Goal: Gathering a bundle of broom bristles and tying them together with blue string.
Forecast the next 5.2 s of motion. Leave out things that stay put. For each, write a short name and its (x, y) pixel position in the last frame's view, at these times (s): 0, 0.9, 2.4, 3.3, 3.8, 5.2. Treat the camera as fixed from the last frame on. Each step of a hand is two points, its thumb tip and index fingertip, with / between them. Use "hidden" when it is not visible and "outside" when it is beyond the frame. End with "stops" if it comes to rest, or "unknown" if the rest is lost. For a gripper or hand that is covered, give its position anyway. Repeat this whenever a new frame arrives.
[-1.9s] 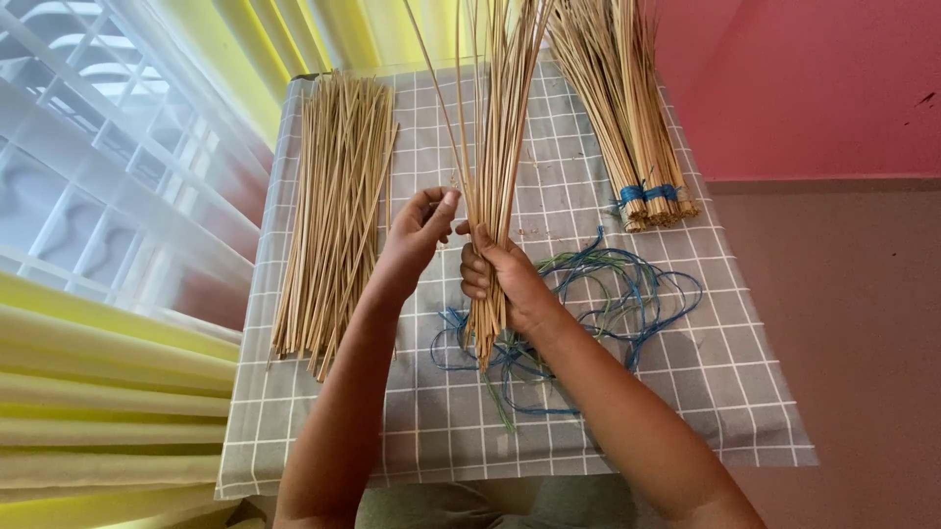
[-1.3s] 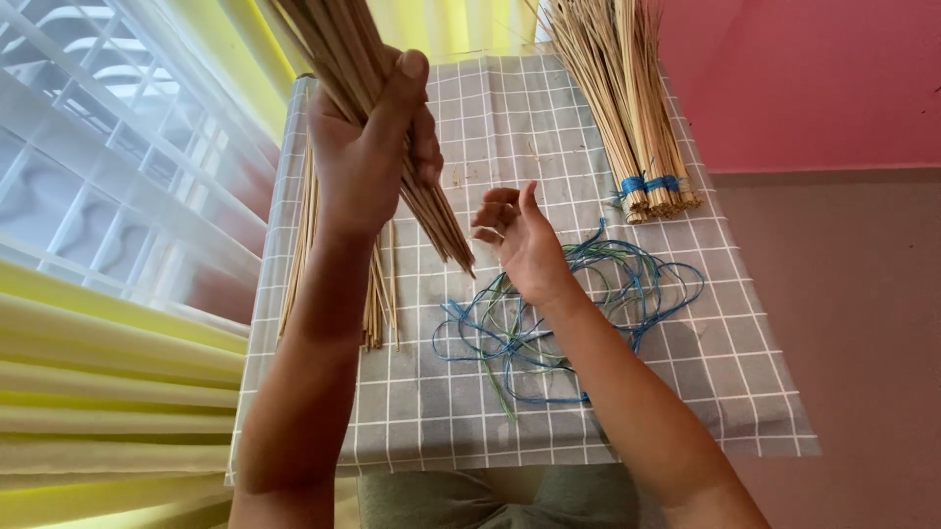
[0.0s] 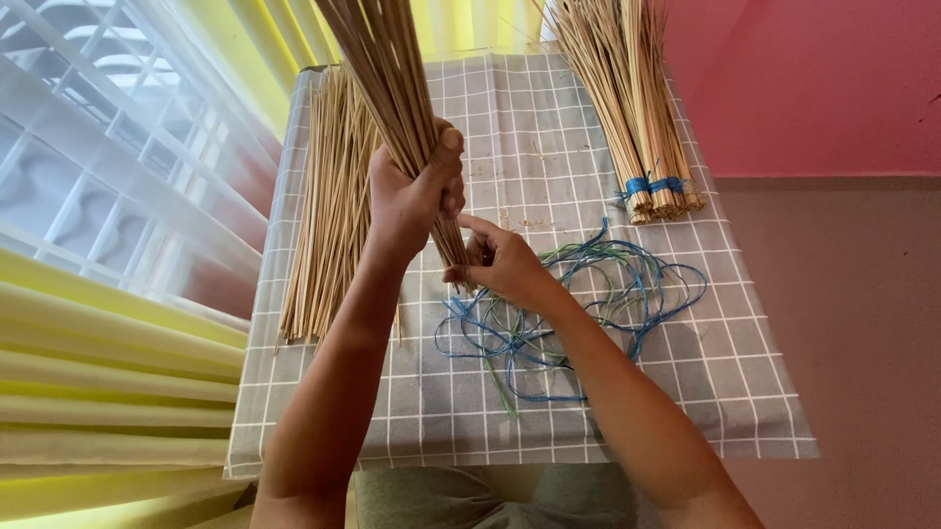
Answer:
bundle of broom bristles: (404, 118) (434, 119) (452, 116) (443, 116) (416, 123) (427, 123)
left hand: (455, 132)/(458, 148) (478, 154)/(466, 144) (497, 154)/(482, 157) (491, 155)/(475, 180) (478, 175)/(466, 200) (486, 169)/(475, 164)
right hand: (447, 273)/(451, 221) (449, 266)/(457, 242) (444, 273)/(453, 248) (446, 258)/(453, 251) (497, 236)/(486, 177) (452, 254)/(457, 244)

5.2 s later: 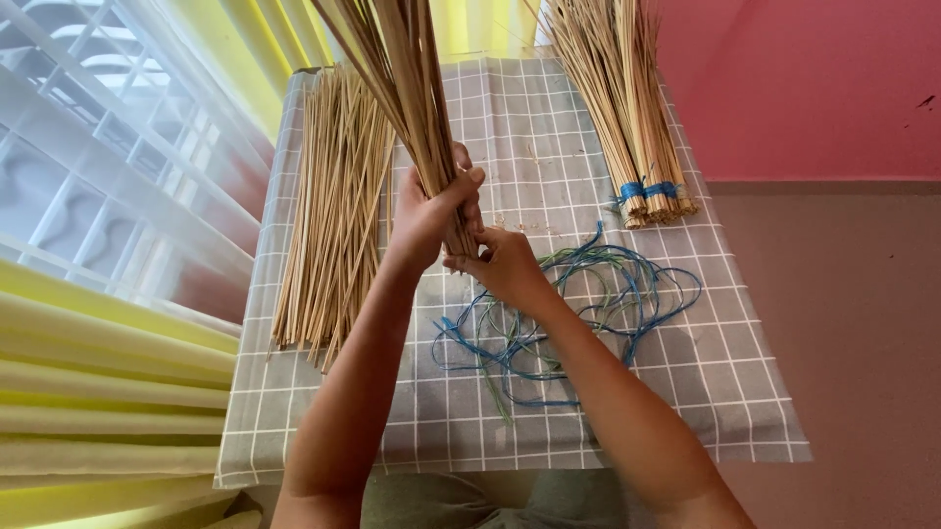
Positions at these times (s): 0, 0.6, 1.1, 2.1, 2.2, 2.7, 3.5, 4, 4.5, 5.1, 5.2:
bundle of broom bristles: (422, 125) (442, 135) (424, 124) (447, 119) (447, 122) (420, 111) (290, 126) (313, 209) (323, 248) (344, 293) (347, 297)
left hand: (482, 172)/(471, 166) (486, 184)/(485, 213) (483, 178)/(471, 206) (492, 174)/(474, 208) (488, 179)/(472, 213) (473, 173)/(464, 210) (412, 185)/(444, 204) (520, 283)/(518, 289) (503, 282)/(500, 284) (507, 283)/(498, 291) (509, 290)/(497, 298)
right hand: (447, 257)/(451, 247) (461, 272)/(462, 250) (454, 265)/(458, 246) (462, 273)/(460, 251) (477, 273)/(464, 226) (502, 224)/(492, 196) (483, 288)/(492, 292) (502, 348)/(534, 361) (508, 334)/(538, 330) (577, 201)/(529, 202) (550, 218)/(509, 238)

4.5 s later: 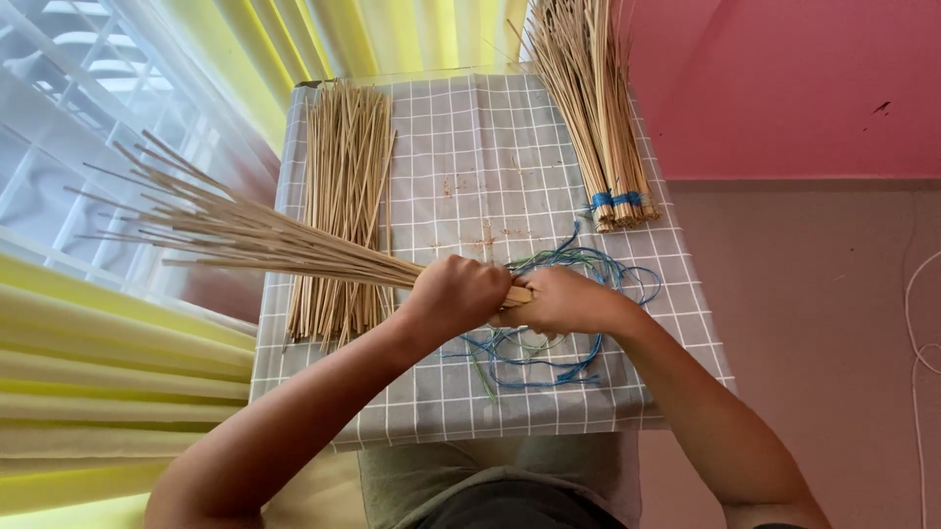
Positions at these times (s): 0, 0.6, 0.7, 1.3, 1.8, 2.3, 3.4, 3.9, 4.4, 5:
bundle of broom bristles: (338, 259) (355, 296) (357, 299) (322, 347) (325, 317) (283, 251) (343, 292) stops
blue string: (556, 279) (556, 279) (556, 279) (556, 279) (516, 285) (525, 178) (507, 248) (485, 237) (476, 208) (490, 208)
left hand: (489, 285)/(487, 287) (493, 286)/(485, 293) (494, 292)/(485, 298) (456, 330)/(457, 322) (460, 288)/(461, 277) (423, 196)/(414, 208) (496, 281)/(487, 244) (514, 276)/(498, 211) (494, 262)/(493, 233) (503, 304)/(498, 279)
right hand: (493, 329)/(518, 325) (548, 221)/(509, 220) (526, 235)/(493, 250) (519, 305)/(508, 297) (501, 279)/(494, 265) (578, 170)/(575, 161) (531, 197)/(514, 189) (502, 253)/(502, 247) (502, 260)/(501, 256) (506, 237)/(503, 236)

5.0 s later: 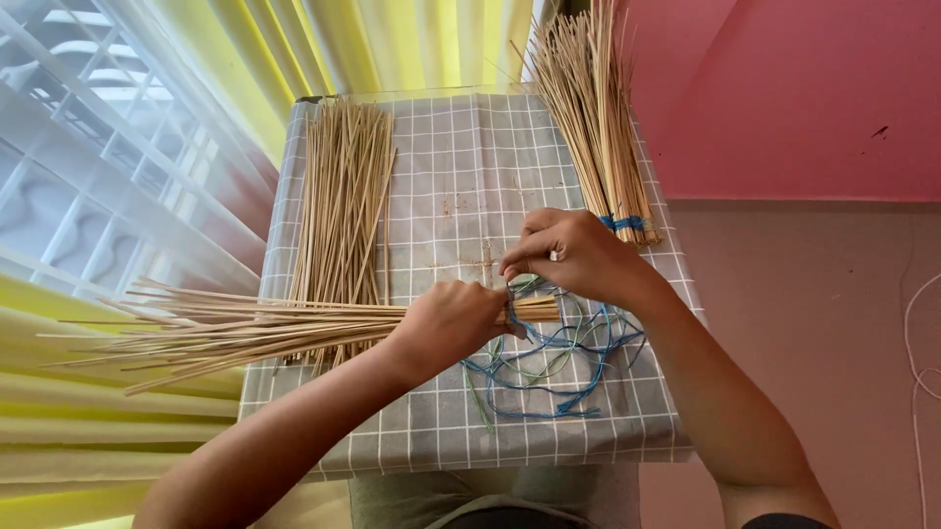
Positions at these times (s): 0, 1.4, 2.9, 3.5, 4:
bundle of broom bristles: (338, 323) (307, 320) (344, 325) (308, 311) (301, 311)
blue string: (512, 301) (568, 309) (487, 261) (497, 270) (498, 274)
left hand: (503, 332)/(499, 305) (472, 293)/(463, 288) (484, 304)/(483, 301) (481, 308)/(475, 301) (470, 312)/(466, 308)
right hand: (508, 265)/(506, 264) (563, 309)/(553, 303) (540, 278)/(513, 247) (530, 244)/(513, 240) (508, 317)/(512, 288)

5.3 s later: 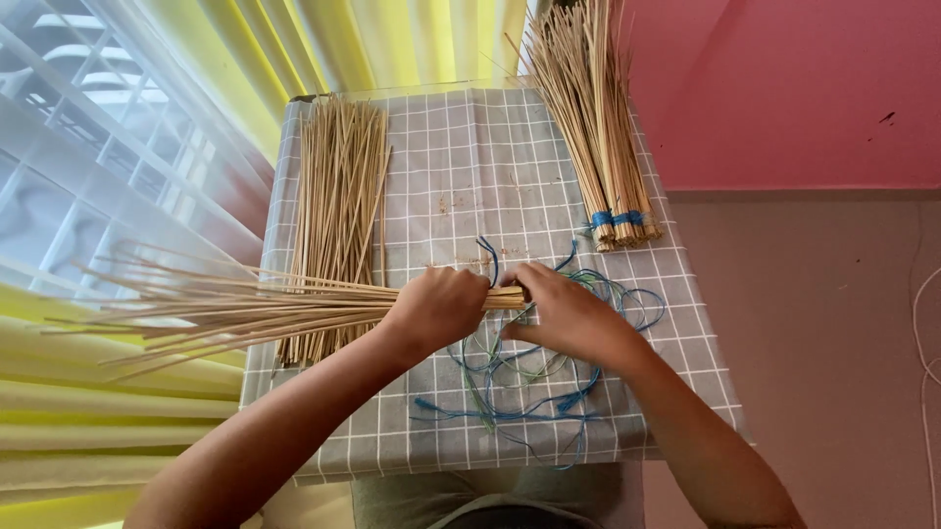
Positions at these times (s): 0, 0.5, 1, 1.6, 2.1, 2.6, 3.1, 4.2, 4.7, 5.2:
bundle of broom bristles: (316, 309) (311, 314) (313, 323) (324, 324) (320, 337) (316, 338) (292, 331) (304, 326) (308, 330) (318, 342)
blue string: (494, 272) (498, 276) (510, 278) (492, 265) (507, 276) (498, 291) (483, 301) (497, 304) (506, 308) (508, 311)
left hand: (469, 297)/(463, 306) (479, 301)/(470, 307) (488, 311)/(477, 319) (486, 294)/(474, 294) (504, 314)/(493, 283) (497, 308)/(499, 275) (477, 305)/(465, 292) (475, 294)/(466, 301) (479, 302)/(474, 318) (488, 317)/(480, 328)
right hand: (498, 334)/(507, 290) (514, 298)/(502, 288) (533, 260)/(518, 228) (504, 311)/(497, 291) (517, 290)/(515, 290) (497, 300)/(491, 301) (510, 317)/(507, 310) (507, 319)/(501, 310) (516, 296)/(513, 293) (505, 292)/(505, 288)

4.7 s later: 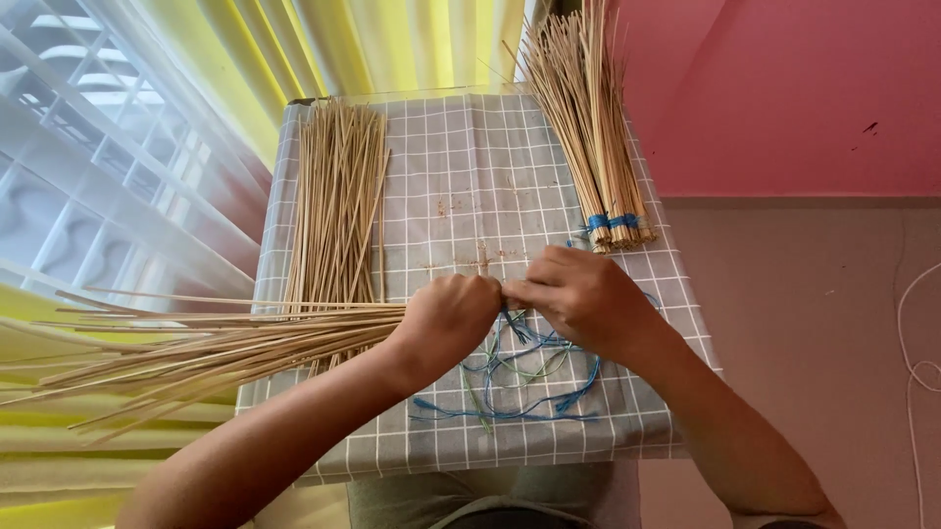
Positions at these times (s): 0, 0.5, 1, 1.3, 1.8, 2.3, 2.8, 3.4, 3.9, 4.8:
bundle of broom bristles: (309, 329) (320, 341) (289, 322) (302, 341) (311, 351) (320, 348) (304, 329) (306, 342) (310, 352) (292, 326)
blue string: (507, 306) (509, 309) (479, 293) (497, 312) (510, 317) (511, 316) (497, 296) (506, 310) (512, 318) (488, 288)
left hand: (478, 301)/(474, 317) (488, 316)/(480, 327) (444, 283)/(441, 292) (470, 314)/(466, 326) (482, 322)/(481, 331) (484, 319)/(483, 332) (464, 287)/(466, 303) (474, 306)/(475, 318) (482, 326)/(481, 330) (451, 286)/(453, 297)
right hand: (518, 294)/(515, 290) (505, 290)/(506, 287) (499, 324)/(491, 317) (513, 293)/(504, 293) (506, 288)/(505, 268) (501, 290)/(502, 276) (509, 310)/(503, 309) (517, 289)/(513, 291) (503, 297)/(503, 286) (515, 311)/(505, 302)

